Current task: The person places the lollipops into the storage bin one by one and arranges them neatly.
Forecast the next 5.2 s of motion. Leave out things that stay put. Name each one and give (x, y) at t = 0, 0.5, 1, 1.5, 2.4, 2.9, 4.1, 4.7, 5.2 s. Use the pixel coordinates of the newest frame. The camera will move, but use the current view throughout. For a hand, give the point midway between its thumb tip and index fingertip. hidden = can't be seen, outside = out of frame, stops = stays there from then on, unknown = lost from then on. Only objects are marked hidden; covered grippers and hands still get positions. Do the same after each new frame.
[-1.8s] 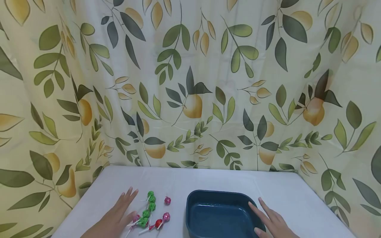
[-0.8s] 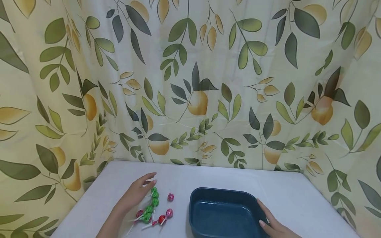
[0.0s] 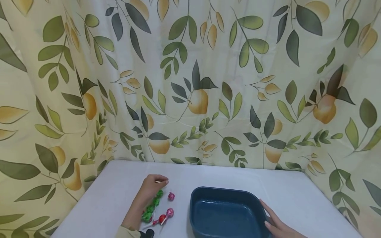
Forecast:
pink lollipop: (171, 196) (171, 196) (171, 201) (171, 202) (168, 191) (169, 184) (176, 180) (189, 184) (199, 190)
left hand: (175, 181) (179, 189) (179, 197) (179, 199) (176, 187) (178, 181) (185, 179) (198, 181) (208, 187)

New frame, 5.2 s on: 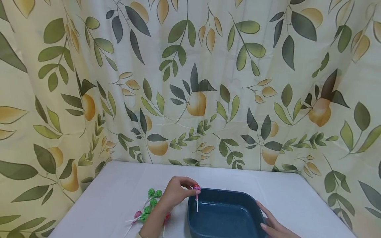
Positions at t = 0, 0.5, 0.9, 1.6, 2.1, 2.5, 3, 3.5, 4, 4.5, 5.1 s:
pink lollipop: (197, 191) (201, 195) (201, 195) (202, 201) stops
left hand: (205, 188) (210, 192) (210, 192) (211, 199) (211, 199) (210, 199) (210, 199) (209, 200) (209, 199) (209, 198) (208, 194)

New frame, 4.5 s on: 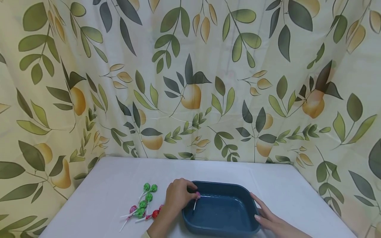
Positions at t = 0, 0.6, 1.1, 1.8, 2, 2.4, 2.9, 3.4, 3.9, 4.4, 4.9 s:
green lollipop: (146, 187) (146, 187) (146, 187) (146, 187) (146, 187) (146, 187) (146, 187) (147, 187) (146, 187) (146, 186) (144, 176)
left hand: (205, 192) (203, 188) (192, 179) (167, 173) (159, 173) (153, 178) (155, 183) (155, 186) (154, 186) (154, 184) (152, 174)

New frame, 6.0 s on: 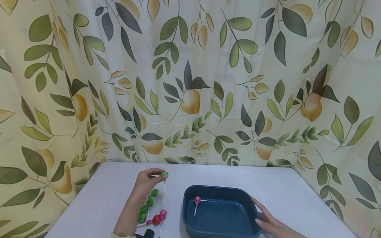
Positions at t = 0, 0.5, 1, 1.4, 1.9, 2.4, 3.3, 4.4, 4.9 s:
green lollipop: (164, 176) (171, 175) (180, 180) (188, 185) (195, 188) (201, 192) (204, 200) stops
left hand: (173, 173) (180, 173) (188, 178) (196, 183) (203, 184) (210, 189) (212, 198) stops

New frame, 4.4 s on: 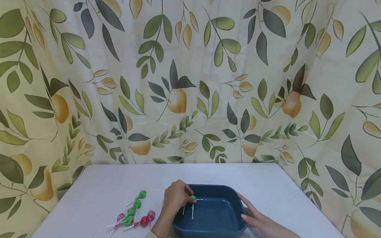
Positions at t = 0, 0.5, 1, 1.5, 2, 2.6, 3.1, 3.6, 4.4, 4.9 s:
left hand: (201, 197) (201, 197) (200, 197) (200, 198) (201, 196) (199, 191) (193, 187) (182, 183) (158, 181) (150, 182)

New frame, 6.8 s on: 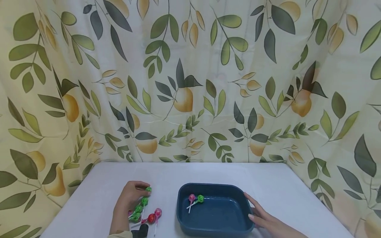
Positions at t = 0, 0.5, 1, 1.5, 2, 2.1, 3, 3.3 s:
green lollipop: (148, 190) (146, 189) (148, 178) (158, 175) (165, 175) (166, 174) (181, 177) (185, 178)
left hand: (157, 190) (154, 188) (156, 176) (166, 173) (173, 172) (174, 172) (189, 176) (193, 178)

